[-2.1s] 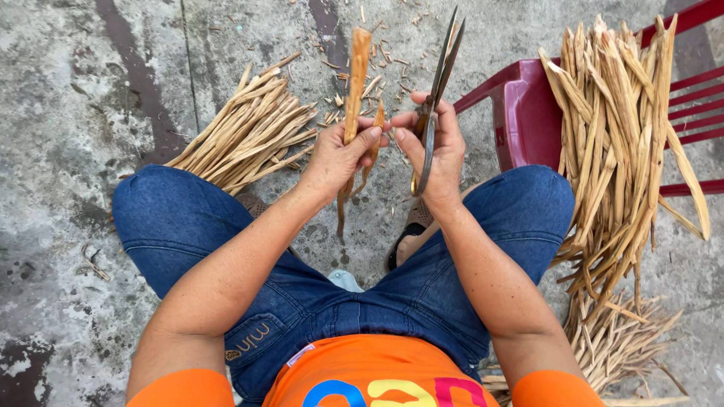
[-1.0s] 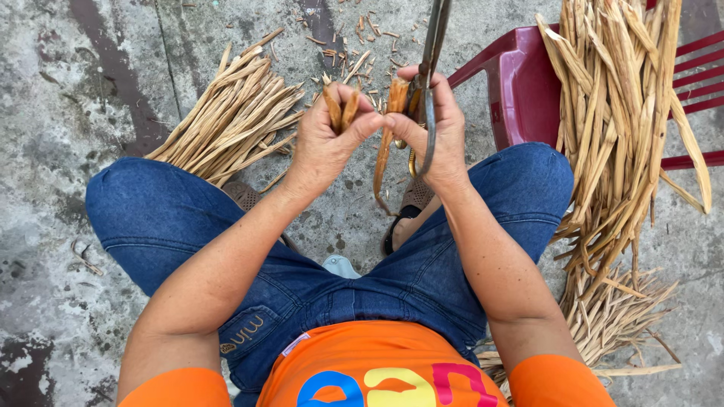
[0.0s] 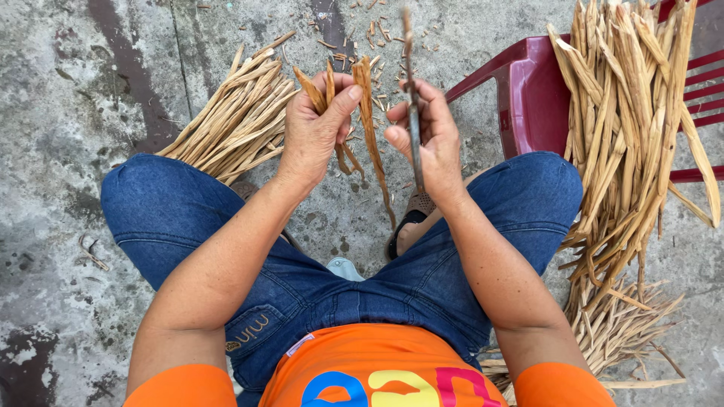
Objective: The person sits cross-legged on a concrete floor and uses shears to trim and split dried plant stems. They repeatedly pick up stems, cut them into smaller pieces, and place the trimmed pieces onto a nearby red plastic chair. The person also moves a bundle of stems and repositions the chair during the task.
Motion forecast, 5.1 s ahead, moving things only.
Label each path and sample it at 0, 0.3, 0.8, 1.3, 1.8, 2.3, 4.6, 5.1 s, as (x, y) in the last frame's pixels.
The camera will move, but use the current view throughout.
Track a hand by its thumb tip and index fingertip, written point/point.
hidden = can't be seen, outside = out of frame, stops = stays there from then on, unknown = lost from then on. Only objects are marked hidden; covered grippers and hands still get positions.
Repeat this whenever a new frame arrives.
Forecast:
large metal shears: (413, 104) (384, 111) (382, 116) (383, 114) (395, 124) (400, 109) hidden (433, 68)
left hand: (356, 92)/(357, 91) (350, 88)/(352, 87) (349, 86)/(351, 87) (356, 92)/(355, 94) (356, 94)/(355, 94) (365, 102)/(372, 93) (228, 46)/(229, 50) (255, 119)/(254, 115)
right hand: (383, 132)/(406, 83) (362, 159)/(389, 98) (358, 158)/(384, 104) (359, 157)/(385, 105) (371, 145)/(387, 107) (372, 143)/(384, 103) unknown

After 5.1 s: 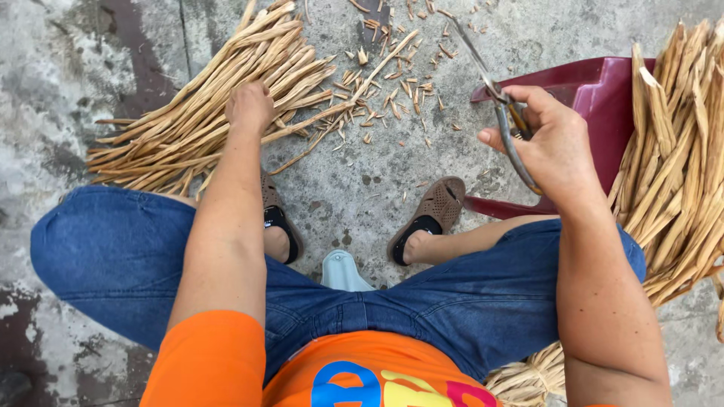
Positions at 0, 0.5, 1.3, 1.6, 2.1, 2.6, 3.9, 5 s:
large metal shears: (498, 96) (473, 87) (514, 78) (558, 74) (470, 103) (415, 132) (437, 137) (469, 127)
handful of long dried stems: hidden hidden (333, 50) (401, 144) (388, 145) (372, 141) (377, 145) (383, 149)
left hand: (266, 94)/(265, 88) (273, 100)/(269, 84) (340, 60)/(347, 55) (408, 153)/(410, 151) (415, 144)/(413, 137) (378, 113)/(392, 125) (386, 130)/(401, 142) (401, 141)/(410, 150)
right hand: (479, 136)/(499, 96) (465, 128)/(485, 86) (481, 105)/(504, 67) (505, 96)/(530, 58) (438, 132)/(452, 97) (386, 171)/(419, 122) (398, 165)/(431, 119) (423, 147)/(453, 105)

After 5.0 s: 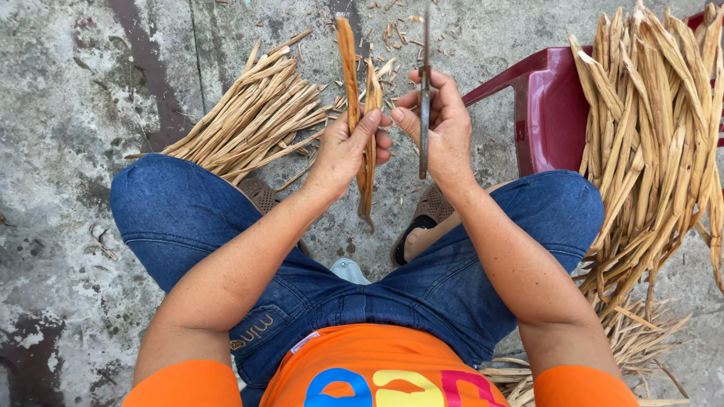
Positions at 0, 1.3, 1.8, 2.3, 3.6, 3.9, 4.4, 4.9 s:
large metal shears: (425, 90) (395, 114) (387, 119) (387, 119) (455, 70) (502, 73) (553, 80) (571, 65)
handful of long dried stems: (362, 124) (353, 128) (356, 130) (355, 131) (337, 115) (306, 105) (234, 106) (181, 106)
left hand: (375, 114)/(386, 125) (366, 99)/(361, 88) (362, 93)/(358, 86) (361, 94)/(358, 88) (338, 83)/(346, 81) (284, 49)/(297, 47) unknown
right hand: (391, 111)/(411, 76) (375, 137)/(384, 105) (363, 147)/(379, 109) (363, 146)/(378, 110) (431, 84)/(437, 67) (478, 78)/(476, 62) (552, 76)/(533, 72) (568, 89)/(545, 81)

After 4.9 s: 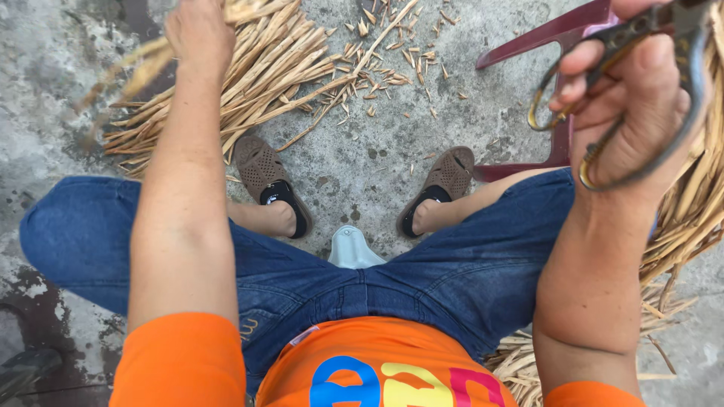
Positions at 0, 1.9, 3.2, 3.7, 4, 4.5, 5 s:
large metal shears: (667, 28) outside hidden hidden outside outside outside
handful of long dried stems: (164, 51) hidden hidden (626, 9) (594, 60) (619, 65) (710, 185)
tied bundle of dried stems: (537, 356) (537, 356) outside outside stops
red plastic chair: (577, 90) (577, 90) (577, 90) (577, 90) (577, 90) (630, 79) (674, 169)
large loose pile of long dried stems: (692, 192) (692, 192) (692, 192) (692, 192) (692, 192) outside outside
right hand: (657, 63)/(622, 47) outside outside outside outside outside outside

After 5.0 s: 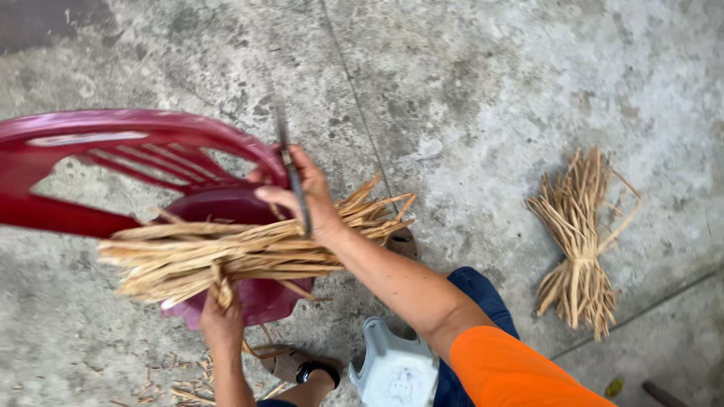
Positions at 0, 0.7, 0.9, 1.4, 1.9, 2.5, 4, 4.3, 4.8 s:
large metal shears: (287, 164) outside outside outside outside outside hidden hidden hidden
handful of long dried stems: (226, 300) (523, 78) outside outside outside outside hidden hidden hidden
red plastic chair: (221, 220) (511, 42) outside outside outside outside outside stops
large loose pile of long dried stems: (243, 251) (521, 69) (605, 2) outside outside outside outside stops
left hand: (237, 285)/(225, 271) (523, 96)/(536, 47) outside outside outside outside unknown
right hand: (257, 191)/(262, 157) outside outside outside outside outside unknown

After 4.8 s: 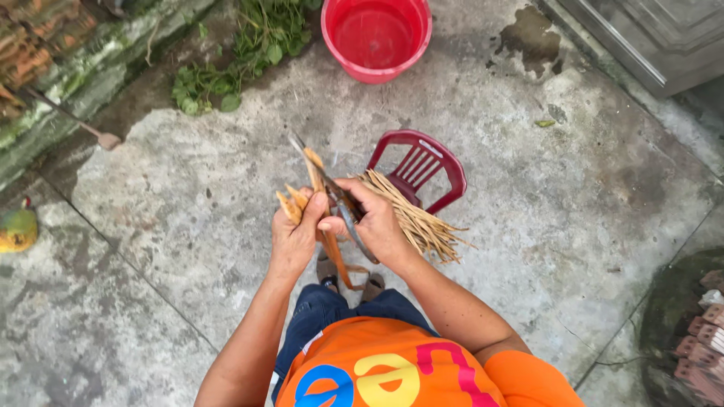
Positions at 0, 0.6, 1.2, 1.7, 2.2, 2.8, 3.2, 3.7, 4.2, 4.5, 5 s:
large metal shears: (333, 190) (334, 137) (480, 181) (684, 235) outside outside outside outside outside outside outside
handful of long dried stems: (316, 215) (289, 163) (460, 168) (632, 191) outside outside outside outside outside outside outside
left hand: (321, 197)/(327, 209) (294, 144)/(307, 149) (478, 146)/(482, 150) (664, 174)/(662, 175) outside outside outside outside outside outside outside
right hand: (321, 225)/(331, 186) (311, 160)/(324, 133) (462, 194)/(469, 175) (665, 236)/(666, 226) outside outside outside outside outside outside outside

